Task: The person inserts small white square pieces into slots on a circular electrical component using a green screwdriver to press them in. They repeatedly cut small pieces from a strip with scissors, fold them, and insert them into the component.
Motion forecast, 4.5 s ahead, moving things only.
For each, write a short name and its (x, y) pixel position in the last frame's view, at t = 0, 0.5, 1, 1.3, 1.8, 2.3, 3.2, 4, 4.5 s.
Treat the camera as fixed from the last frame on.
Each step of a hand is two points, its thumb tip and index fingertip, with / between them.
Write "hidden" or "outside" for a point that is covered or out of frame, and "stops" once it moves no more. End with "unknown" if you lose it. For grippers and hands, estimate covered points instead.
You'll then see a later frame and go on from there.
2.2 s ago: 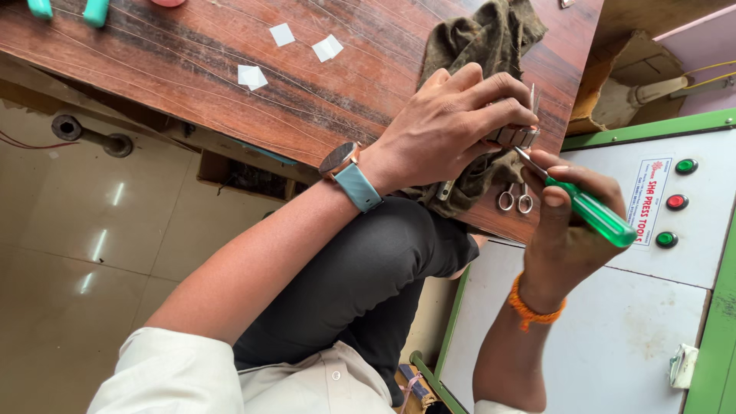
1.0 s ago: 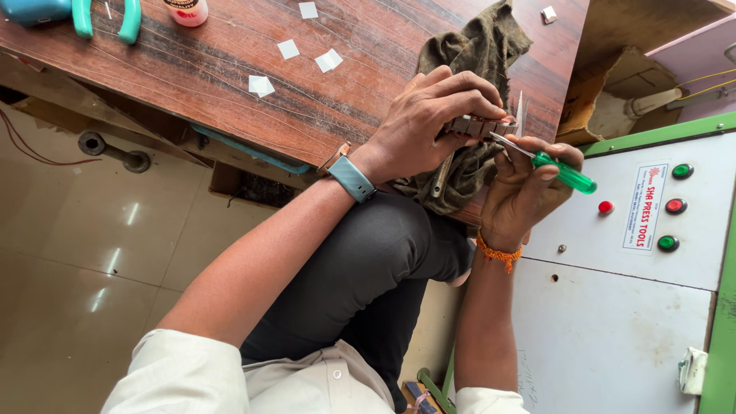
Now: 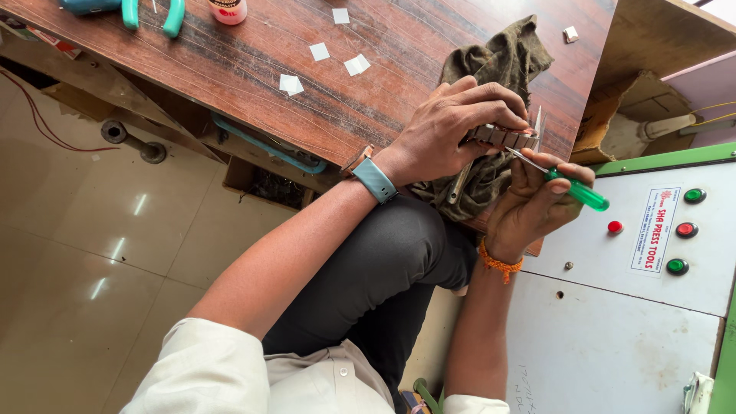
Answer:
green screwdriver: (561, 181) (556, 181) (558, 180) (557, 177) (557, 180) (557, 188) (600, 208) (599, 205) (596, 202)
circular copper-wound stator with shaft: (484, 135) (485, 134) (486, 134) (485, 134) (484, 133) (485, 133) (505, 142) stops
left hand: (500, 148)/(518, 130) (498, 149)/(518, 129) (498, 148)/(520, 130) (498, 151)/(521, 130) (496, 148)/(519, 127) (499, 147)/(523, 130) (520, 157)/(546, 130) (531, 151)/(535, 126) (528, 155)/(532, 128)
right hand: (568, 188)/(562, 168) (566, 190)/(556, 167) (567, 190)/(559, 169) (564, 185)/(561, 165) (565, 187)/(558, 169) (562, 187)/(559, 172) (594, 209)/(602, 190) (599, 202)/(609, 185) (591, 198)/(601, 184)

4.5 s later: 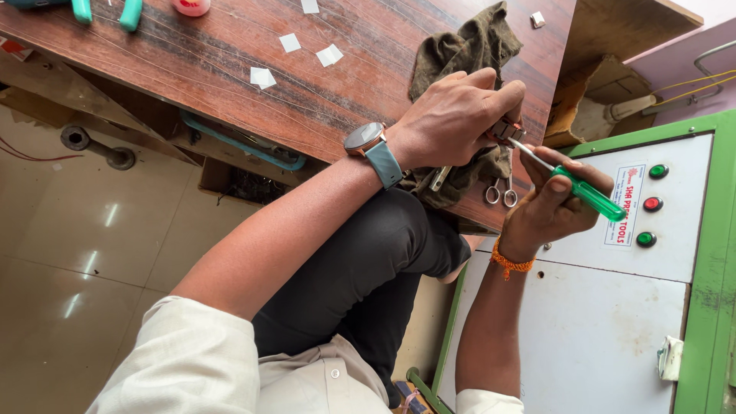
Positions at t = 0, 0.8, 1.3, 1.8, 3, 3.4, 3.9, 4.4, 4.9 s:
green screwdriver: (570, 182) (566, 180) (575, 154) (571, 164) (491, 101) stops
circular copper-wound stator with shaft: (481, 127) (482, 126) (483, 125) (481, 125) (467, 116) stops
small white square piece: (266, 79) (266, 79) (266, 79) (266, 79) (258, 132) (345, 197) (431, 323) (410, 318) (388, 311)
left hand: (504, 140)/(507, 113) (500, 134)/(511, 110) (502, 131)/(510, 108) (501, 136)/(511, 108) (246, 135)/(257, 128) (340, 191)/(344, 183) (407, 304)/(419, 311) (396, 324)/(401, 321) (378, 298)/(383, 299)
right hand: (566, 179)/(574, 164) (565, 174)/(570, 161) (551, 131)/(563, 139) (555, 150)/(559, 148) (571, 213)/(545, 223) (469, 229)/(440, 233) (434, 282)/(424, 267) (410, 302)/(414, 301) (451, 297)/(439, 296)

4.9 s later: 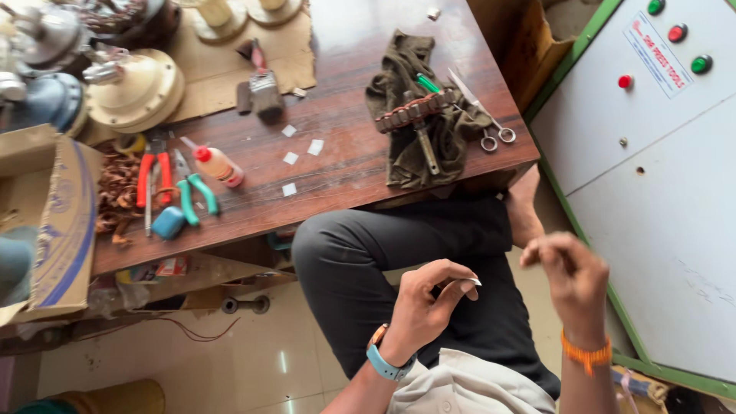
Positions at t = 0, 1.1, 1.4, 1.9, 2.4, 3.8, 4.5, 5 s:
steel scissors: (483, 113) (519, 152) (565, 203) (556, 135) (559, 151) (414, 224) (407, 225) (372, 149)
small white square piece: (475, 282) (561, 176) (528, 216) (466, 204) (448, 154) (389, 191) (381, 201) (337, 180)
left hand: (471, 281)/(474, 278) (549, 178)/(557, 170) (512, 221)/(525, 204) (452, 203)/(460, 195) (445, 162)/(436, 136) (381, 186)/(383, 181) (374, 193)/(378, 196) (330, 187)/(331, 187)
right hand: (542, 244)/(534, 251) (529, 205)/(541, 154) (524, 196)/(539, 172) (494, 169)/(498, 143) (509, 172)/(515, 160) (432, 290)/(399, 252) (430, 275)/(403, 258) (393, 184)/(387, 150)

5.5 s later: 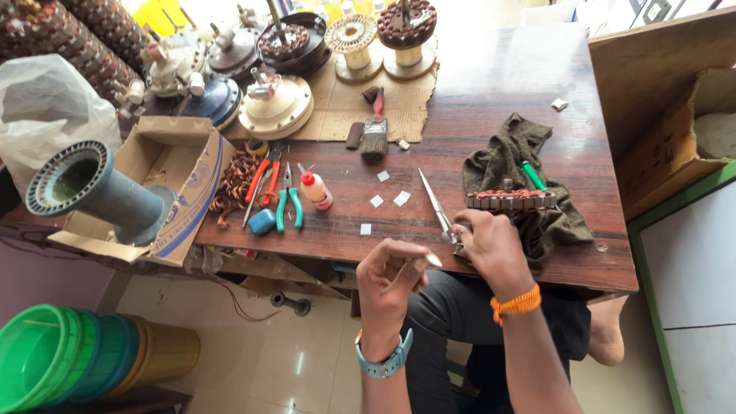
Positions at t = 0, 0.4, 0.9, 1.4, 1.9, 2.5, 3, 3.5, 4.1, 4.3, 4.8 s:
small white square piece: (434, 260) (470, 259) (516, 292) (528, 280) (537, 249) (555, 249) (548, 251) (553, 272) (547, 260) (538, 268) (539, 265)
left hand: (423, 257)/(422, 256) (456, 261)/(457, 252) (505, 292)/(511, 287) (518, 281)/(522, 281) (521, 253)/(527, 244) (546, 252)/(558, 244) (528, 257)/(551, 246) (545, 275)/(549, 264) (539, 270)/(545, 254) (531, 271)/(533, 261) (522, 267)/(529, 262)
right hand: (454, 230)/(455, 222) (463, 266)/(466, 240) (522, 299)/(522, 287) (530, 291)/(539, 280) (543, 250)/(540, 239) (559, 258)/(559, 249) (550, 254)/(560, 247) (546, 268)/(562, 269) (539, 265)/(557, 264) (533, 270)/(547, 271) (532, 267)/(550, 268)

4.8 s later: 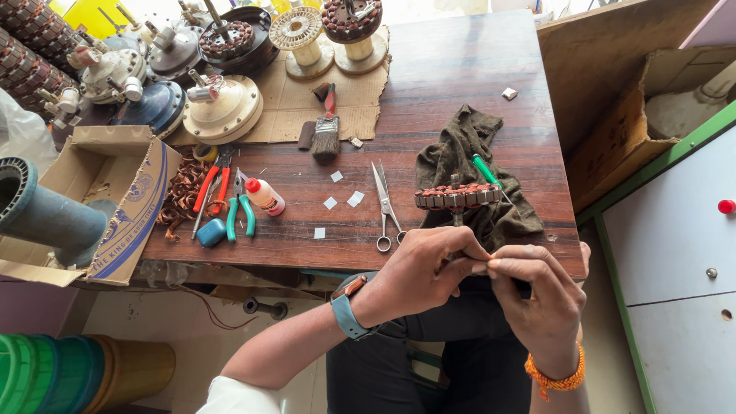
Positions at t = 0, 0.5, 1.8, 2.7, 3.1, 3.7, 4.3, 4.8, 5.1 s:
small white square piece: (491, 260) (491, 263) (509, 246) (469, 233) (470, 234) (479, 232) (484, 209) (483, 208) (476, 203)
left hand: (476, 263)/(481, 257) (478, 275)/(483, 265) (459, 255)/(479, 205) (465, 220)/(450, 147) (472, 220)/(474, 175) (475, 221)/(482, 190) (480, 218)/(487, 189) (482, 223)/(491, 191) (471, 205)/(477, 187)
right hand: (486, 262)/(501, 263) (499, 264)/(502, 258) (517, 246)/(525, 244) (474, 233)/(479, 233) (473, 232)/(481, 231) (486, 231)/(494, 228) (496, 210)/(492, 204) (494, 214)/(493, 201) (483, 206)/(485, 194)

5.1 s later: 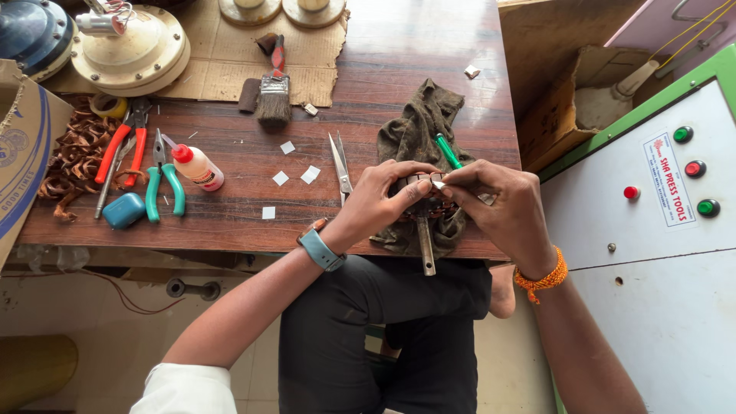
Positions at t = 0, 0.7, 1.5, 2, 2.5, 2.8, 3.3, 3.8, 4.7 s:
circular copper-wound stator with shaft: (421, 189) (432, 191) (447, 189) (443, 189) (433, 203) (430, 202) (424, 210) (423, 214) (427, 236)
small white square piece: (438, 184) (449, 191) (464, 189) (458, 200) (452, 211) (440, 208) (430, 219) (430, 223) hidden
left hand: (432, 186)/(436, 167) (445, 198)/(443, 174) (460, 195)/(450, 171) (446, 211)/(442, 185) (437, 233)/(455, 189) (439, 218)/(428, 181) (431, 228)/(419, 192) (428, 231)/(417, 199) (430, 255)/(429, 218)
right hand: (445, 187)/(447, 176) (459, 197)/(461, 188) (478, 200)/(468, 191) (468, 208)/(454, 189) (447, 216)/(464, 186) (440, 217)/(451, 183) (430, 223)/(441, 189) (430, 226)/(441, 195) (436, 252)/(441, 211)

